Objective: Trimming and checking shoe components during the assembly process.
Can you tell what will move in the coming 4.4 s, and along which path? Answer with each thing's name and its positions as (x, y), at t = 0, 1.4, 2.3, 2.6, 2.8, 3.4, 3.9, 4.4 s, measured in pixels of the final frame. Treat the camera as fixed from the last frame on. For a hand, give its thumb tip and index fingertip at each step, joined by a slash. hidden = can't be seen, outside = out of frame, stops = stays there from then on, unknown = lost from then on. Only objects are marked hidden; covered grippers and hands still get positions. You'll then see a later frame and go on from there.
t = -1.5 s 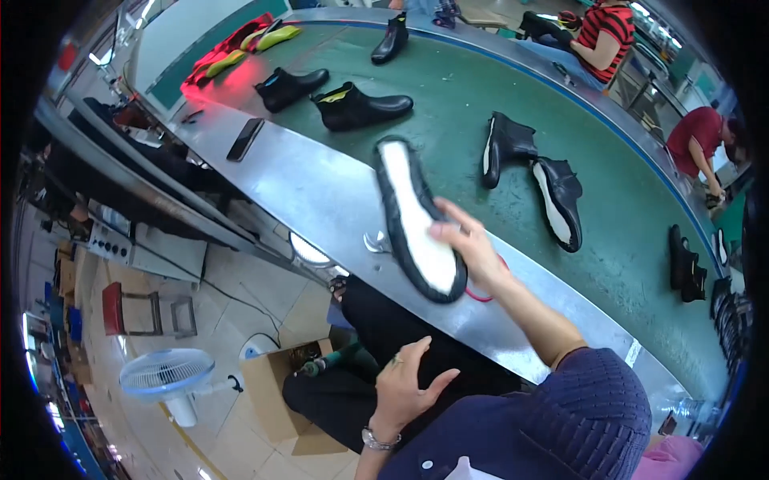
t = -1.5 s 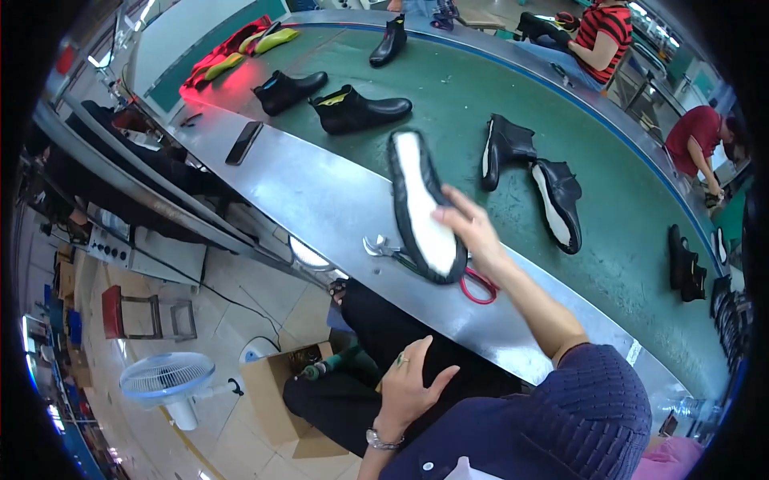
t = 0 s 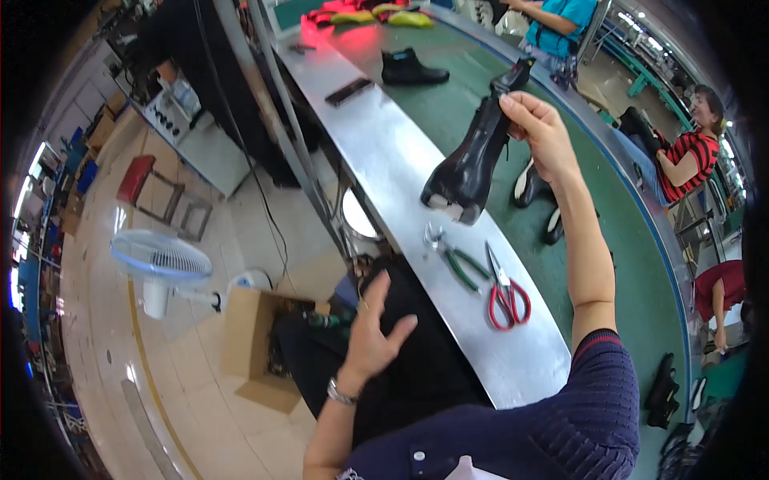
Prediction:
black ankle boot with white insole: (473, 158) (319, 369) (336, 341) (337, 340) stops
green-handled lasting pliers: (453, 256) (446, 256) (315, 309) (309, 298) (245, 282) (248, 288) (289, 298) (327, 252)
short black thread: hidden (293, 349) (307, 322) stops
left hand: (415, 323)/(389, 280) (306, 371)/(304, 358) (284, 315)/(280, 301) (287, 319)/(283, 302) (291, 321)/(286, 302) (288, 322)/(283, 304) (287, 317)/(282, 308) (285, 312)/(273, 291)
right hand: (501, 99)/(493, 109) (446, 239)/(445, 230) (334, 316)/(314, 284) (337, 308)/(315, 279) (290, 289)/(254, 251) (293, 297)/(255, 257) (328, 301)/(291, 281) (353, 268)/(342, 232)

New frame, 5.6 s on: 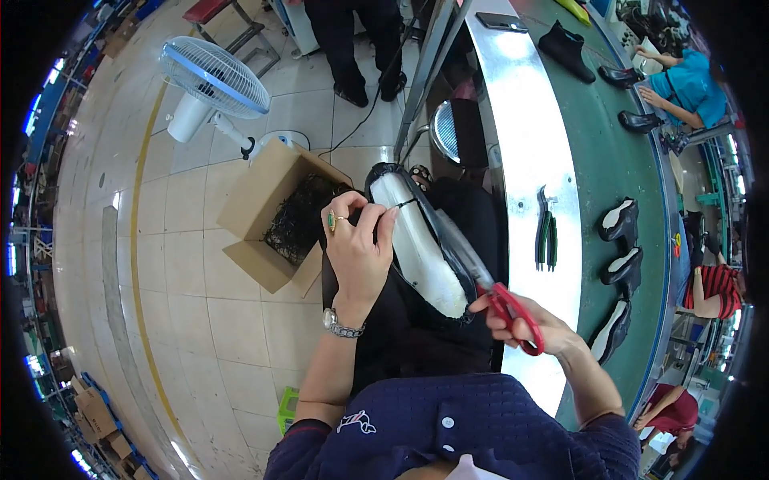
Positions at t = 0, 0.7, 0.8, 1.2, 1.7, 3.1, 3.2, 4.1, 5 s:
black ankle boot with white insole: (421, 246) (413, 241) (413, 241) (413, 241) (428, 240) (441, 185) (441, 186) (440, 180) (447, 183)
green-handled lasting pliers: (546, 228) (546, 228) (546, 228) (546, 228) (548, 227) (497, 194) (496, 195) (516, 160) (482, 170)
red-handled scissors: (493, 292) (471, 282) (488, 272) (561, 303) (560, 312) stops
short black thread: (404, 204) (376, 224) (374, 227) (191, 153) hidden hidden hidden hidden hidden
left hand: (394, 214)/(384, 210) (370, 237)/(372, 252) (362, 238)/(367, 246) (201, 217)/(212, 217) (466, 244)/(474, 210) (459, 215)/(465, 160) (457, 216)/(463, 161) (459, 201)/(465, 159) (462, 208)/(451, 157)
right hand: (514, 328)/(475, 309) (466, 290)/(461, 307) (477, 288)/(472, 298) (550, 318)/(565, 312) (542, 251)/(560, 236) (497, 221)/(499, 182) (500, 222)/(499, 183) (510, 169)/(509, 140) (493, 189)/(486, 146)

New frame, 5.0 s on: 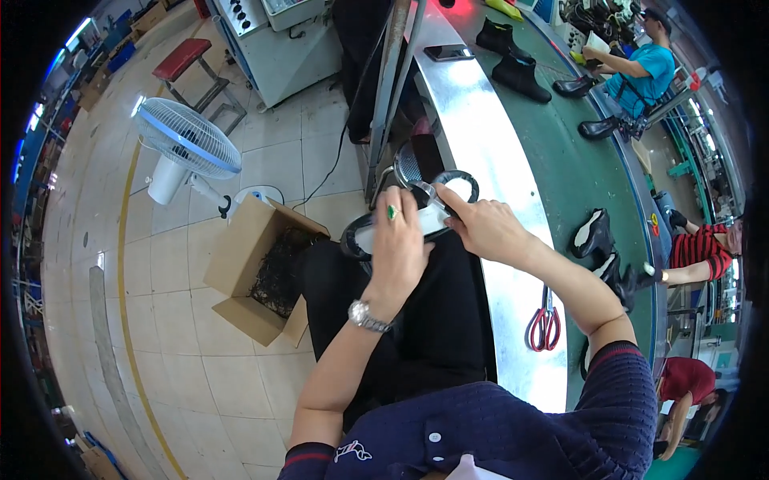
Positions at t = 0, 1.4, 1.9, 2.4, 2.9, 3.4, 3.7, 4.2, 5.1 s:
black ankle boot with white insole: (411, 218) (413, 223) (351, 285) (374, 285) stops
green-handled lasting pliers: (439, 202) (407, 221) (410, 286) (391, 301) (407, 298) (365, 250) (377, 261) (403, 302) (369, 311)
left hand: (428, 240)/(409, 195) (389, 262)/(362, 194) (321, 292)/(317, 288) (354, 311)/(342, 290) (364, 277)/(356, 249) (364, 282)/(356, 250) (372, 294)/(359, 254) (339, 304)/(356, 279) (375, 318)/(351, 278)
right hand: (452, 218)/(439, 178) (415, 243)/(406, 205) (409, 313)/(392, 269) (407, 321)/(370, 290) (420, 319)/(384, 290) (374, 265)/(338, 230) (388, 283)/(353, 250) (429, 310)/(380, 289) (407, 296)/(341, 295)

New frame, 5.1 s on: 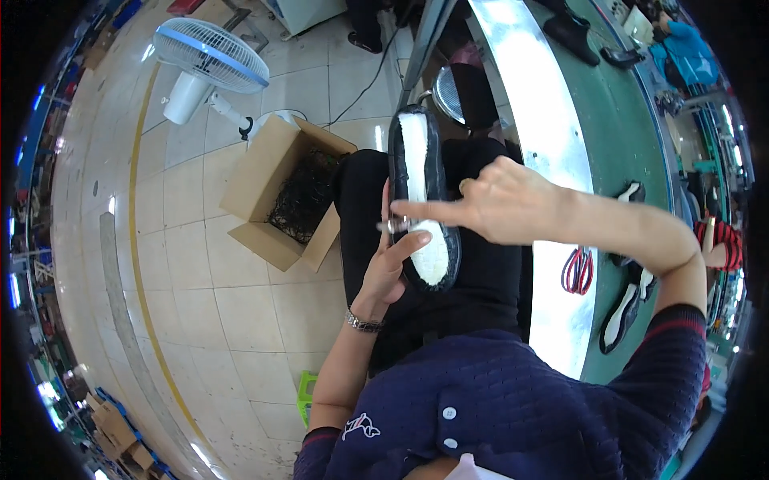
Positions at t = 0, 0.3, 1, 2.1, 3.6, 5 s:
black ankle boot with white insole: (422, 198) (423, 197) (416, 191) (421, 207) (464, 215) (456, 229)
green-handled lasting pliers: (418, 223) (432, 220) (413, 293) (418, 143) (507, 268) (526, 270)
left hand: (423, 233)/(394, 190) (408, 241)/(418, 217) (414, 250)/(384, 208) (424, 188)/(409, 172) (478, 223)/(441, 186) (438, 287)/(417, 194)
right hand: (467, 206)/(396, 197) (471, 223)/(411, 201) (478, 246)/(391, 260) (445, 151)/(404, 122) (495, 266)/(500, 272) (522, 264)/(509, 280)

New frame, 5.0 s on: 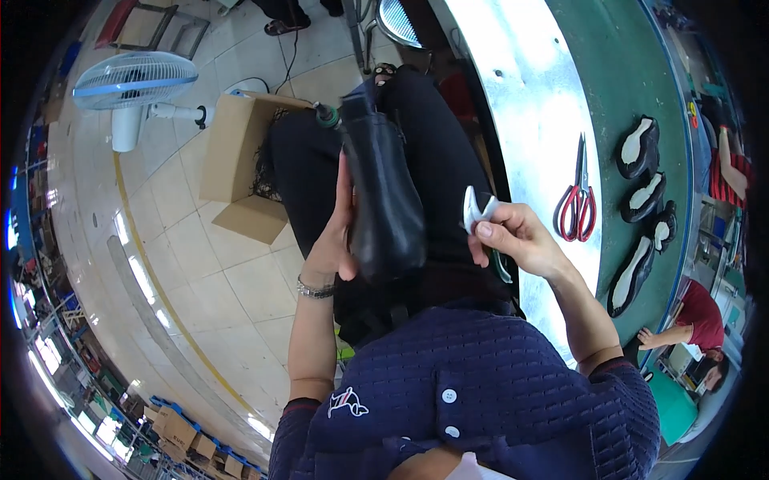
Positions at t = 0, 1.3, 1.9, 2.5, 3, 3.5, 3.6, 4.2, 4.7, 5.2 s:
black ankle boot with white insole: (382, 194) (378, 192) (393, 212) (379, 180) (386, 219) (456, 96) (540, 83) (630, 105) stops
black ankle boot with white insole: outside outside outside outside outside outside outside outside outside (622, 103)
green-handled lasting pliers: (488, 230) (450, 259) (476, 259) (513, 172) (540, 155) stops
left hand: (345, 284)/(344, 155) (364, 161)/(367, 156) (397, 177)/(387, 169) (365, 138)/(370, 142) (377, 195)/(368, 165) (313, 66)/(325, 36) (333, 73)/(323, 38) (365, 76)/(349, 59) unknown
right hand: (478, 226)/(469, 243) (414, 252)/(462, 288) (428, 264)/(505, 276) (491, 149)/(506, 170) (441, 241)/(427, 168) (503, 188)/(505, 144) (562, 130)/(565, 124) outside outside unknown

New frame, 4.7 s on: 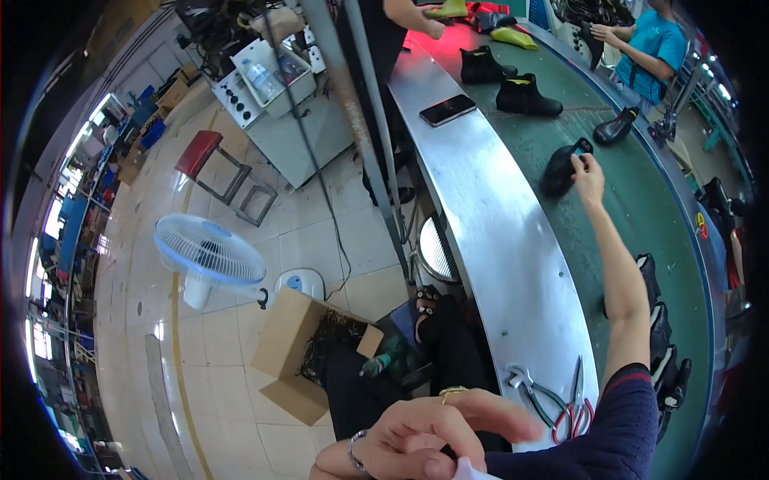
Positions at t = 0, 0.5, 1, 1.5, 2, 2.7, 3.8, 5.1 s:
black ankle boot with white insole: (564, 169) (529, 436) (409, 421) (356, 431) (384, 415) (380, 422) stops
green-handled lasting pliers: (538, 397) (538, 397) (538, 397) (529, 381) (424, 430) (384, 398) (328, 376) (534, 355)
red-handled scissors: (576, 407) (576, 407) (576, 407) (576, 407) (576, 407) (576, 407) (576, 407) (556, 414)
left hand: (418, 476)/(521, 424) (481, 460)/(465, 376) (419, 464)/(380, 405) (328, 423)/(348, 411) (360, 395)/(350, 372) (342, 372)/(341, 360) (338, 376)/(338, 367) (347, 391)/(330, 360)
right hand: (572, 154)/(575, 156) (605, 353)/(586, 339) (484, 376)/(489, 351) (530, 386)/(541, 364) (428, 431)/(425, 387) (395, 399)/(387, 359) (367, 379)/(333, 335) (538, 441)/(543, 419)

